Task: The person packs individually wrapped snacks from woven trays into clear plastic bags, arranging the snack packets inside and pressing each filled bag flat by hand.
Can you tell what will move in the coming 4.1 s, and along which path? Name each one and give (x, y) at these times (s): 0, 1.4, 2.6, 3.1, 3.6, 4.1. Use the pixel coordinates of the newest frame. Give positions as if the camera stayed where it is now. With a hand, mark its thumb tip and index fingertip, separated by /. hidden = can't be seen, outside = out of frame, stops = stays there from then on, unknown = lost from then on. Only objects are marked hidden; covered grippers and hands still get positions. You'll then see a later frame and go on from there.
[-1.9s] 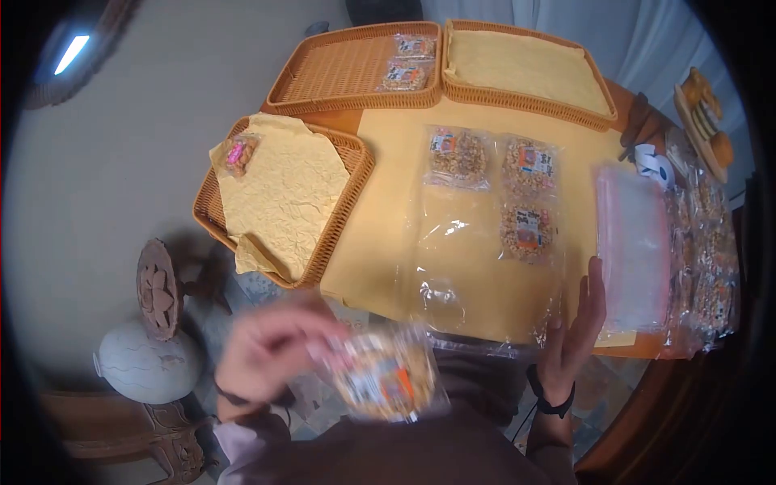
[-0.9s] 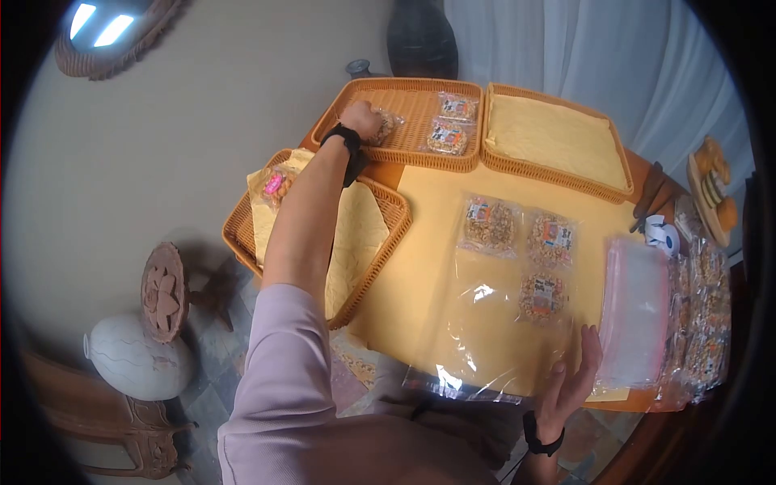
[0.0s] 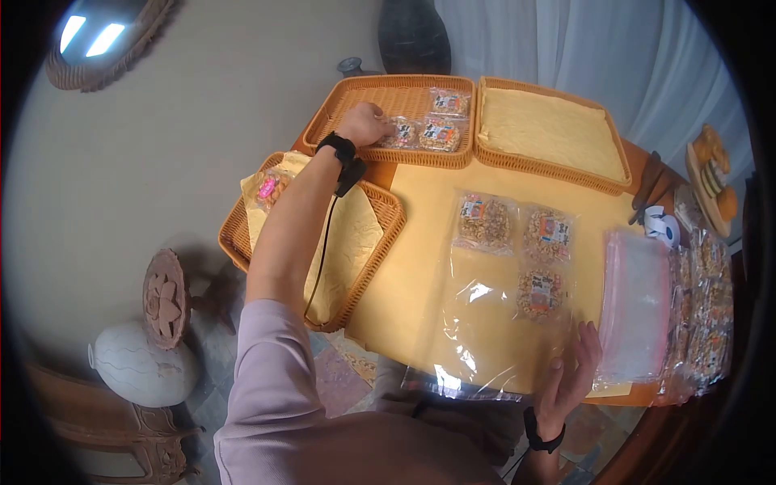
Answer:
wrapped nut snack packet: (541, 293) (541, 293) (449, 217) (411, 94) (412, 99) (414, 100)
left hand: (393, 127)/(379, 122) (505, 389)/(524, 353) (446, 269)/(477, 188) (408, 85)/(390, 83) (413, 108)/(410, 104) (403, 108)/(409, 101)
right hand: (559, 359)/(576, 335) (546, 383)/(573, 342) (549, 377)/(573, 325) (550, 365)/(569, 326) (546, 361)/(559, 333) (548, 360)/(558, 334)

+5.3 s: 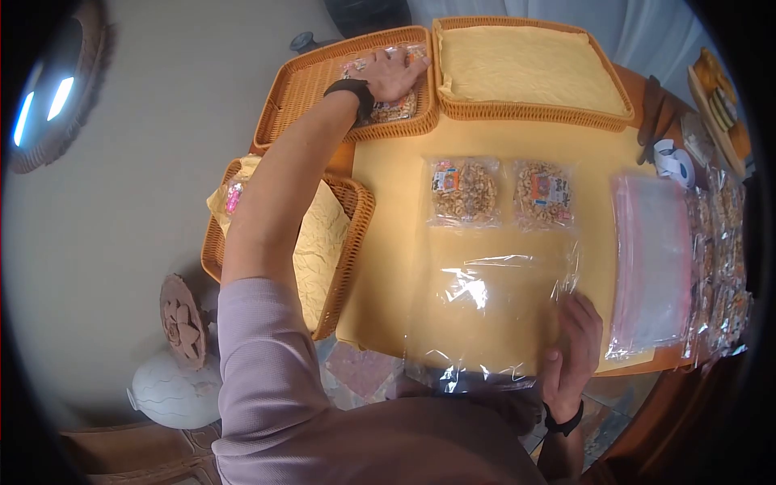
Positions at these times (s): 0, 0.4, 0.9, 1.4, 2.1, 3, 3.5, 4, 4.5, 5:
wrapped nut snack packet: (356, 69) (356, 70) (356, 72) (355, 74) (374, 67) (361, 74) stops
wrapped nut snack packet: (543, 194) (543, 194) (543, 194) (543, 194) (543, 194) (543, 194) (543, 194) (543, 194) (543, 194) (540, 219)
left hand: (426, 66)/(400, 52) (407, 93)/(406, 62) (392, 87)/(392, 52) (345, 99)/(344, 62) (367, 95)/(369, 80) (376, 98)/(374, 88) (379, 97)/(376, 87) (461, 441)/(492, 428) (548, 294)/(546, 237) (524, 323)/(532, 273)

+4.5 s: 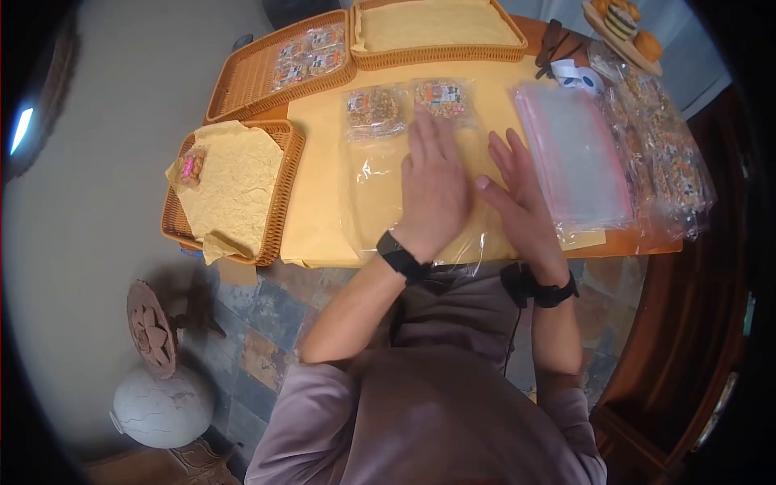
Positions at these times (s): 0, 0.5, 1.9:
wrapped nut snack packet: (441, 101) (440, 117) (265, 87)
left hand: (465, 178)/(444, 123) (448, 205)/(436, 148) (249, 87)/(263, 64)
right hand: (477, 181)/(507, 132) (487, 190)/(506, 151) (493, 192)/(505, 158)

